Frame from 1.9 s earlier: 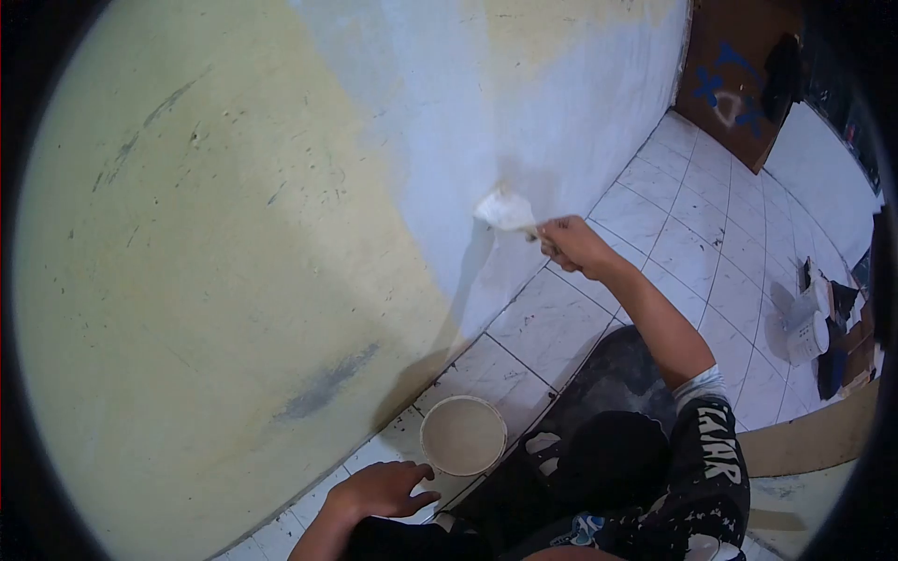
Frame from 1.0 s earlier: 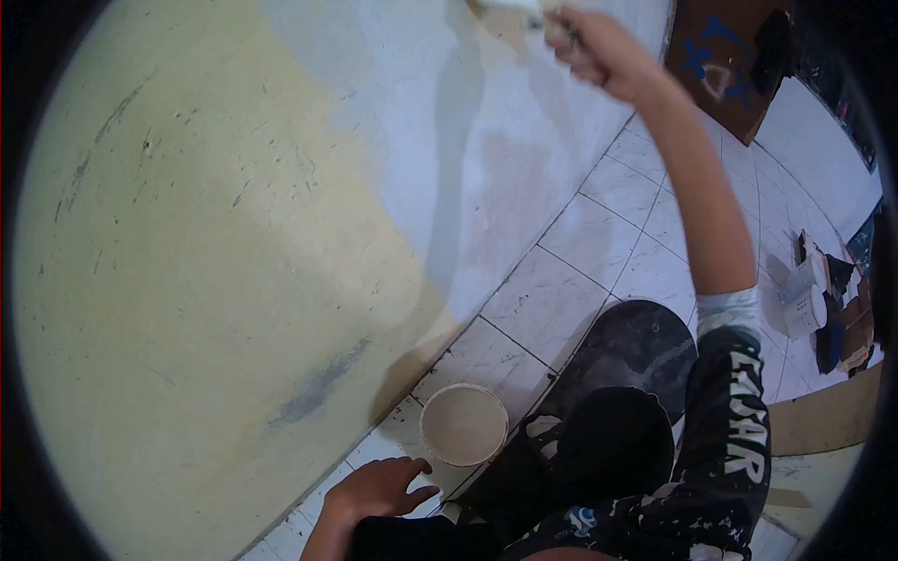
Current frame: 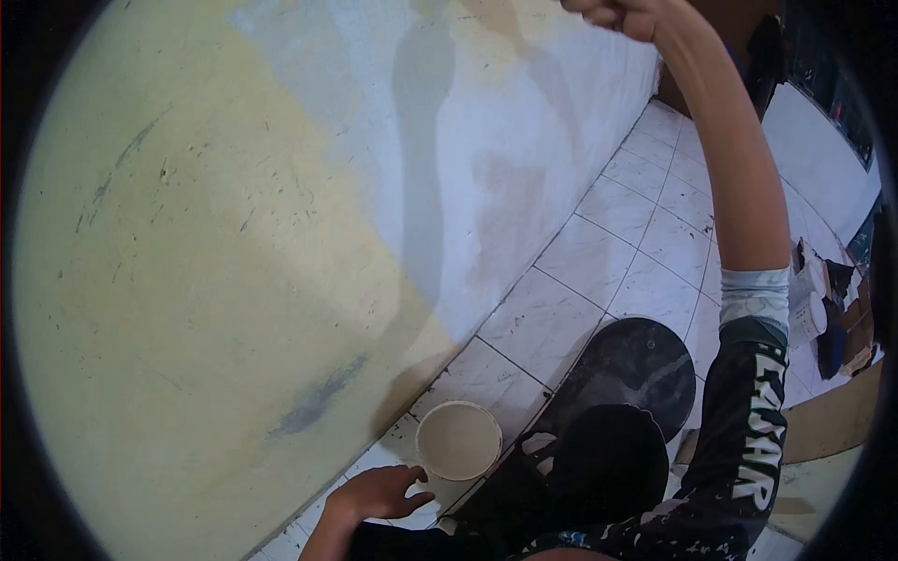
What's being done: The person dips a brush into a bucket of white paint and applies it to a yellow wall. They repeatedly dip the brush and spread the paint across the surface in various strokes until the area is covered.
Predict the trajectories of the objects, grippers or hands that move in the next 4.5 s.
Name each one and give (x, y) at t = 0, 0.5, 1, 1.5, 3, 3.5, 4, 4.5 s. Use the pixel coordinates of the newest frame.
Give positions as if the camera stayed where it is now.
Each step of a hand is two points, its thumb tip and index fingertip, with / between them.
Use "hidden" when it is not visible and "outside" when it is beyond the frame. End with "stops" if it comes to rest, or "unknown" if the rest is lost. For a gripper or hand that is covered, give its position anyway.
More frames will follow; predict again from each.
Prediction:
wide white paint brush: (514, 173) (501, 149) (498, 56) (498, 62) (412, 224) (444, 160) (450, 160) (497, 315)
left hand: (432, 496)/(423, 481) (431, 497)/(422, 481) (436, 503)/(424, 485) (430, 504)/(417, 486) (408, 537)/(401, 514) (407, 535)/(400, 511) (409, 521)/(402, 502) (416, 512)/(409, 494)
right hand: outside (534, 160)/(529, 179) (531, 57)/(536, 79) (529, 72)/(528, 96) (448, 250)/(449, 272) (482, 156)/(483, 181) (484, 180)/(473, 196) (514, 323)/(514, 334)

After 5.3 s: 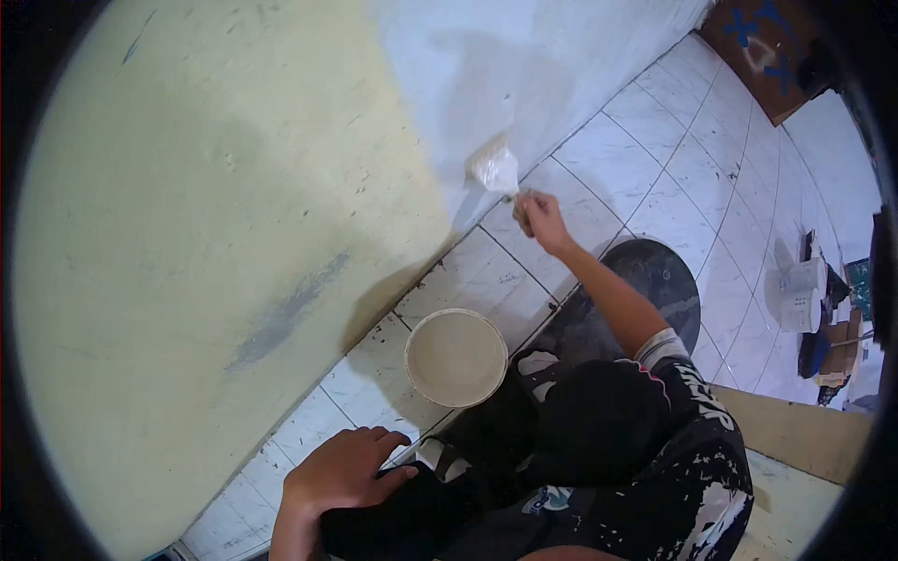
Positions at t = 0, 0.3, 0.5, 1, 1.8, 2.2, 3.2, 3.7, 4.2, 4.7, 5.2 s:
wide white paint brush: (500, 173) (513, 202) (532, 151) (562, 33) (583, 45) outside (447, 365) (445, 358) (443, 360) (442, 362) (472, 356)
left hand: (414, 472)/(402, 444) (418, 453)/(406, 427) (427, 448)/(412, 422) (431, 445)/(416, 419) (439, 456)/(421, 428) (435, 456)/(418, 426) (403, 518)/(391, 496) (401, 524)/(390, 506) (397, 517)/(387, 501) (403, 518)/(394, 498) (420, 521)/(413, 496)
right hand: (519, 196)/(512, 209) (534, 214)/(533, 229) (550, 161)/(553, 175) (598, 66)/(575, 85) (614, 57)/(613, 78) outside/(641, 13) (462, 362)/(468, 347) (458, 359)/(468, 348) (454, 361)/(461, 349) (453, 357)/(467, 345) (500, 357)/(505, 346)

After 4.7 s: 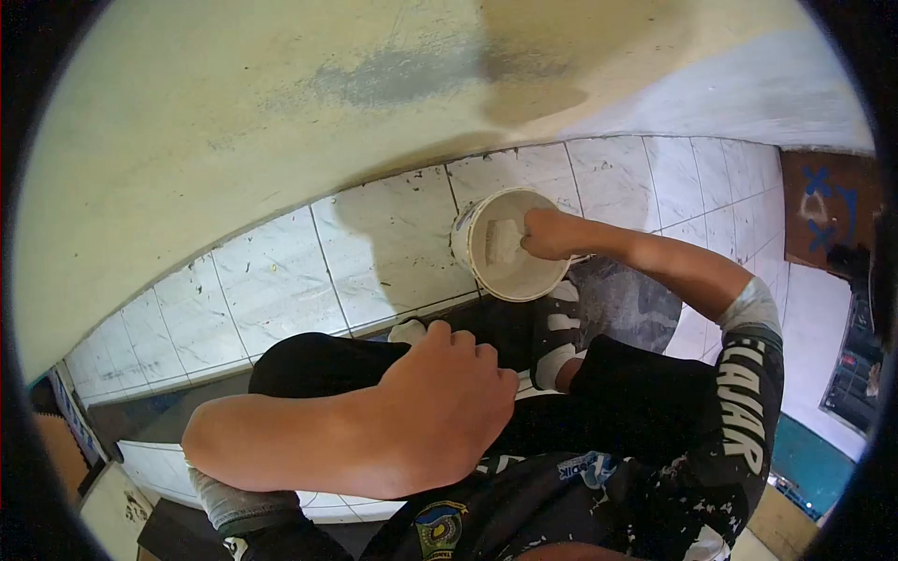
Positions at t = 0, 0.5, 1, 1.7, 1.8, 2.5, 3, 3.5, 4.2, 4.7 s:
wide white paint brush: (507, 241) (557, 250) (608, 239) hidden hidden hidden hidden hidden (804, 141) hidden
left hand: (486, 419)/(477, 386) (517, 426)/(506, 387) (583, 387)/(548, 361) (544, 317)/(493, 291) (530, 311)/(476, 296) (660, 344)/(612, 332) (660, 293)/(619, 271) (655, 290)/(617, 270) (648, 293)/(613, 271) (647, 285)/(610, 263)
right hand: (528, 242)/(539, 238) (593, 265)/(589, 258) (642, 247)/(632, 260) (870, 220)/(863, 213) unknown

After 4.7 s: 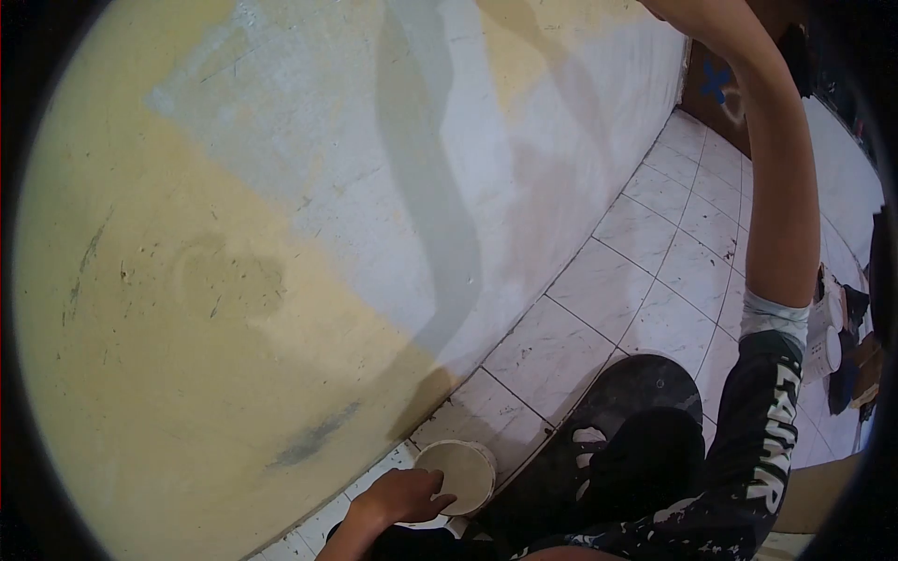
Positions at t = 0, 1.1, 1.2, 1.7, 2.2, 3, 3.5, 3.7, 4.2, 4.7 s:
wide white paint brush: hidden hidden hidden (490, 273) (492, 30) (530, 291) (533, 114) outside (549, 184) (550, 169)
left hand: (454, 498)/(430, 494) (444, 514)/(426, 502) (442, 517)/(424, 504) (441, 520)/(422, 507) (445, 515)/(425, 503) (445, 510)/(427, 499) (447, 505)/(428, 497) (450, 507)/(430, 499) (456, 508)/(436, 499) unknown
right hand: outside outside outside (525, 305)/(520, 283) (558, 37)/(554, 2) (555, 308)/(553, 292) outside (569, 16)/(571, 1) (584, 195)/(580, 183) unknown

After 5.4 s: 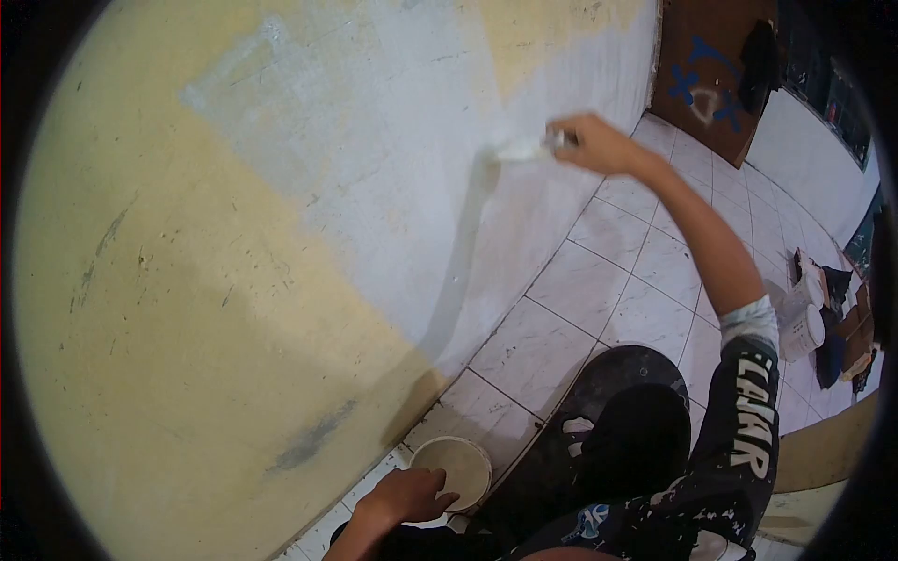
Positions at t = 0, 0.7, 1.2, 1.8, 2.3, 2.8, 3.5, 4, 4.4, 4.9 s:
wide white paint brush: (523, 149) (511, 132) (470, 394) (439, 478) (435, 477) (446, 488) (436, 485) (455, 462) (467, 451) (493, 354)
small white paint bucket: (450, 473) (450, 473) (450, 473) (450, 473) (450, 473) (450, 473) (450, 473) (450, 473) (452, 471) (482, 427)
left hand: (457, 496)/(435, 491) (451, 495)/(430, 489) (440, 526)/(424, 514) outside/(446, 558) outside/(445, 559) outside/(443, 558) outside/(436, 556) (385, 497)/(382, 498) (416, 498)/(428, 496) (447, 463)/(446, 454)
right hand: (559, 154)/(554, 143) (541, 165)/(545, 147) (497, 383)/(487, 373) (455, 474)/(450, 477) (452, 478)/(450, 478) (455, 476)/(452, 473) (458, 475)/(447, 473) (481, 454)/(472, 449) (490, 433)/(497, 441) (523, 346)/(522, 370)

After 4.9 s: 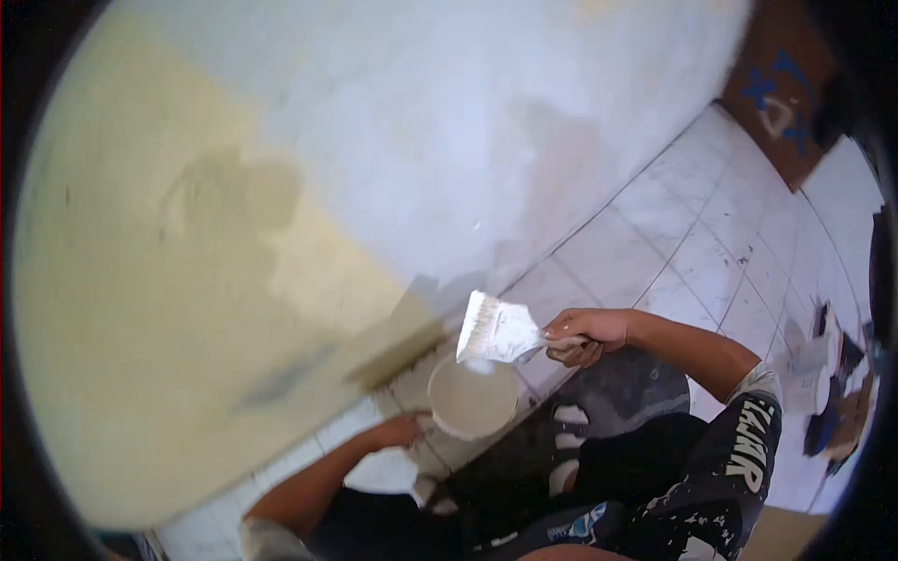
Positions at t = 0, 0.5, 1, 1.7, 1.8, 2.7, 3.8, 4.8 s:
wide white paint brush: (508, 331) (689, 59) outside (623, 25) (615, 75) outside outside outside
left hand: (427, 431)/(428, 417) (427, 436)/(403, 445) (425, 435)/(404, 437) (429, 436)/(407, 439) (429, 437)/(407, 440) (433, 443)/(411, 444) (415, 439)/(417, 442) (431, 437)/(418, 442)
right hand: (547, 332)/(538, 358) (728, 126)/(715, 103) (681, 16)/outside (657, 73)/(653, 45) (649, 124)/(644, 98) (653, 46)/(648, 13) outside outside

